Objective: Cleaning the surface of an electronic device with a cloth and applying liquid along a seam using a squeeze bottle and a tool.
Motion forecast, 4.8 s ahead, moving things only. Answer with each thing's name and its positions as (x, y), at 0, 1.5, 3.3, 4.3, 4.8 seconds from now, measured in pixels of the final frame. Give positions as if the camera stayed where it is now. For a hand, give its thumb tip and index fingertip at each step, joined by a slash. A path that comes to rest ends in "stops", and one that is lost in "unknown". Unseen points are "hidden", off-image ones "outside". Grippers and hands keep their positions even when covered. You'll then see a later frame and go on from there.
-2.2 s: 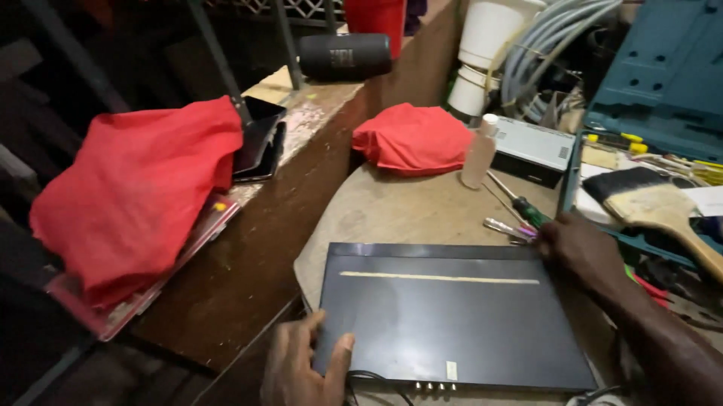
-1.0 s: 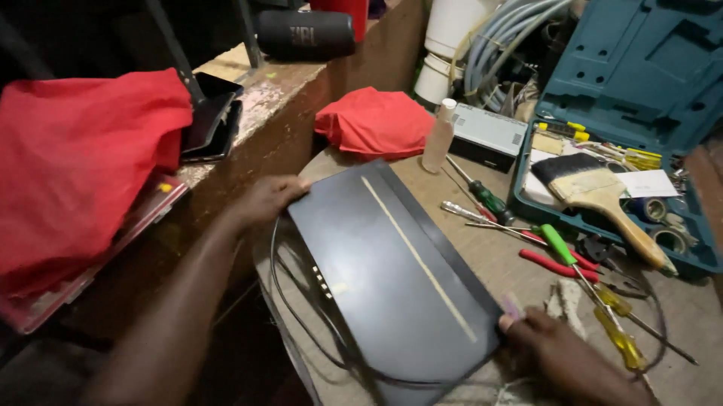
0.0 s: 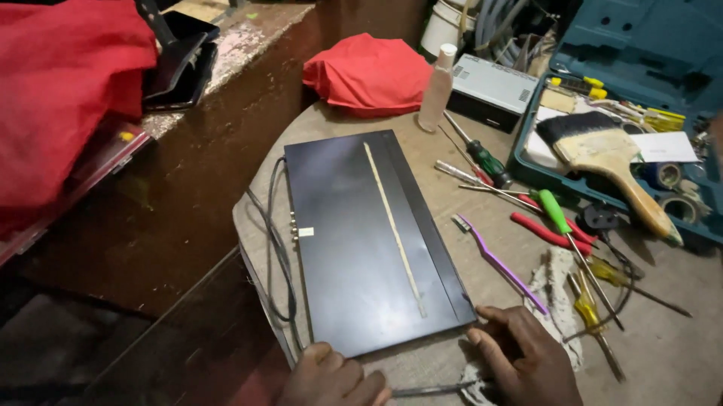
clear bottle with white cap: (436, 91) (436, 91) (432, 234) (429, 307) (488, 318)
black power cord: (282, 276) (275, 250) stops
left hand: (388, 372)/(370, 383) (412, 345)/(397, 325) (376, 276)/(373, 238) (418, 265)/(421, 249) (378, 315)/(388, 277)
right hand: (472, 331)/(476, 307) (490, 163)/(487, 167) (428, 210)/(435, 188) (417, 315)/(426, 275) (487, 325)/(476, 289)

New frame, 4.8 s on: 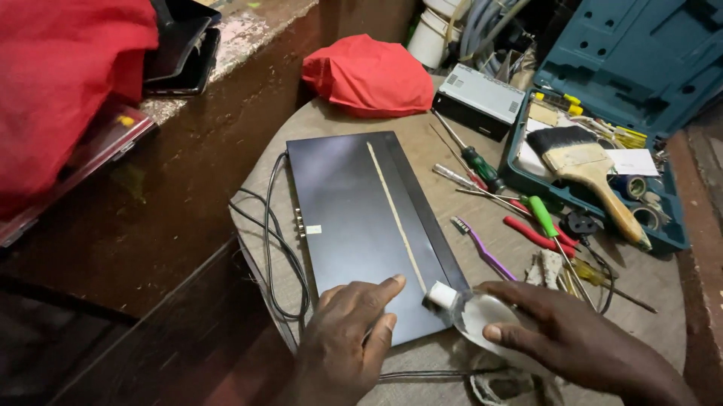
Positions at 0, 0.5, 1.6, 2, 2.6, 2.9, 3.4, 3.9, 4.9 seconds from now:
clear bottle with white cap: (488, 319) (476, 293) (478, 291) (467, 272) (443, 217) (453, 234) (453, 237) (422, 177) (419, 170)
left hand: (392, 317)/(401, 280) (424, 374)/(411, 356) (444, 390)/(421, 371) (445, 387)/(422, 370) (454, 394)/(417, 371) (441, 384)/(415, 374) (439, 379)/(416, 372) (443, 354)/(435, 322) (449, 356)/(436, 317)
right hand: (488, 326)/(475, 292) (484, 307)/(468, 274) (481, 292)/(459, 267) (472, 275)/(450, 249) (455, 223)/(432, 207) (464, 237)/(441, 217) (465, 235)/(440, 217) (433, 185)/(414, 167) (431, 173)/(411, 157)

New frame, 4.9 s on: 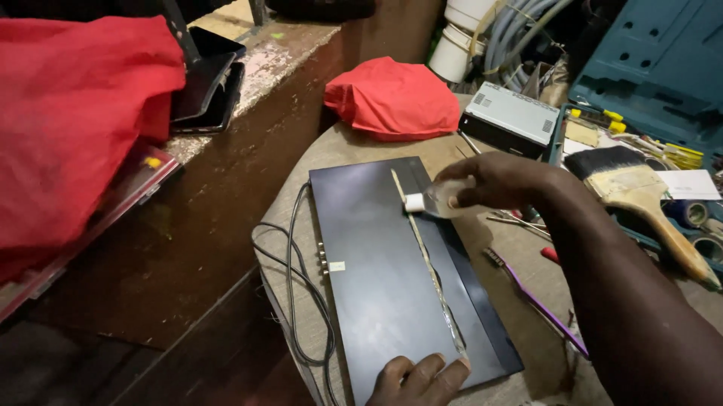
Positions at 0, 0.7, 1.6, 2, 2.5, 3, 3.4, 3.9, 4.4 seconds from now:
clear bottle with white cap: (445, 200) (436, 171) (437, 177) (478, 197) (522, 200) stops
purple toothbrush: (531, 299) (531, 299) (531, 299) (531, 299) (531, 299) (531, 299) (531, 299) (524, 296) (519, 309)
left hand: outside/(466, 363) (460, 382)/(467, 363) (463, 378)/(465, 365) (464, 399)/(461, 364) (427, 384)/(448, 360) outside (419, 383)/(449, 375) outside/(442, 382) outside
right hand: (458, 203)/(436, 185) (444, 176)/(426, 160) (442, 178)/(424, 161) (480, 203)/(463, 180) (519, 208)/(534, 186) (561, 298)/(561, 282) (618, 373)/(611, 353) (539, 323)/(531, 309) (592, 321)/(597, 316)

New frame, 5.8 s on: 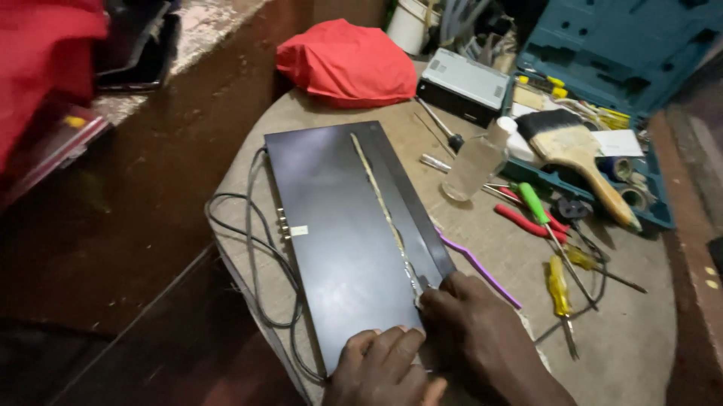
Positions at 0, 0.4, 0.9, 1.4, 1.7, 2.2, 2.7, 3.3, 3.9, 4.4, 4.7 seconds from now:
dirty white cloth: (531, 344) (524, 338) (535, 345) (523, 332) (515, 320) (522, 323) (526, 336) (526, 341) (510, 308) (525, 337) (536, 356)
left hand: (439, 367)/(416, 370) (444, 371)/(416, 373) (421, 341)/(395, 347) (347, 259)/(348, 244) (344, 258)/(346, 242) (341, 257)/(343, 239) (344, 255)/(342, 233) stops
right hand: (422, 321)/(430, 313) (418, 314)/(422, 303) (417, 300)/(426, 295) (418, 296)/(424, 295) (413, 279)/(422, 282) (412, 272)/(419, 283) (414, 283)/(421, 285) (425, 299)/(425, 296) (415, 272)/(419, 276) (419, 298)/(427, 300) (421, 303)/(428, 303)

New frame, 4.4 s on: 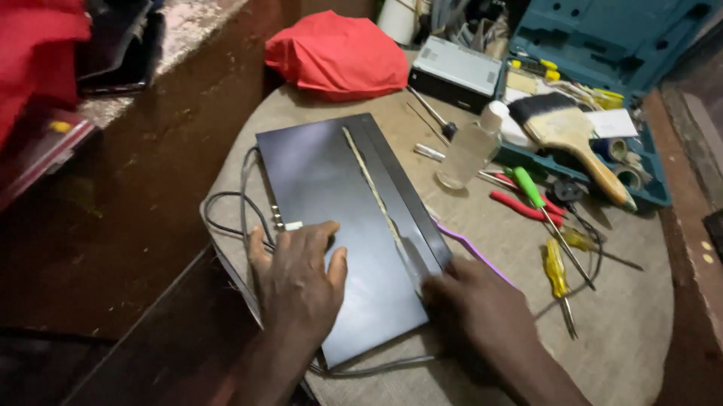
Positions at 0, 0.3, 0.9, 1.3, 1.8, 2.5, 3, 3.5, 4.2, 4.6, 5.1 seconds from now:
dirty white cloth: (526, 323) (536, 342) (535, 346) (517, 324) (535, 344) (515, 317) (526, 342) (515, 320) (509, 311) (420, 281) (401, 257)
right hand: (418, 288)/(427, 289) (420, 293)/(427, 292) (416, 287)/(422, 286) (408, 273)/(417, 277) (417, 278)/(428, 283) (404, 267)/(418, 276) (409, 268)/(422, 281) (409, 261)/(415, 266) (520, 229)/(508, 220) (422, 289)/(419, 277) (408, 258)/(411, 263)

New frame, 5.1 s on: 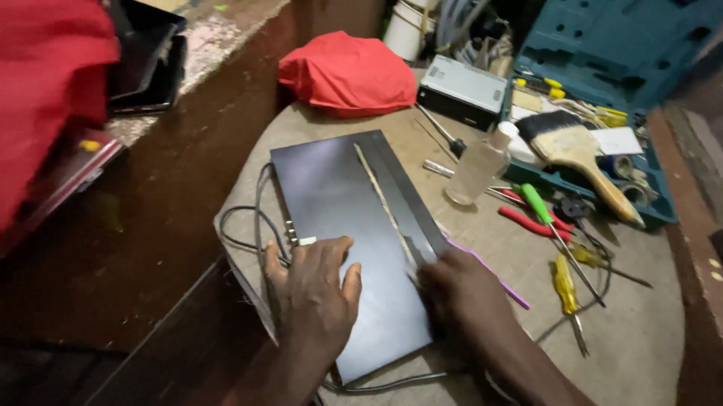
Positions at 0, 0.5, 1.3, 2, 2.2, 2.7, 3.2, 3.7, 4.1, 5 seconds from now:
dirty white cloth: (413, 277) (404, 246) (421, 274) (481, 268) (514, 297) (460, 323) (446, 295) (448, 309) (428, 269) (490, 281)
right hand: (420, 279)/(423, 284) (410, 269)/(422, 278) (419, 286)/(419, 284) (398, 231)/(402, 236) (405, 250)/(410, 256) (398, 239)/(401, 247) (399, 214)/(405, 227) (394, 219)/(405, 231) (379, 203)/(383, 211) (401, 243)/(406, 250)

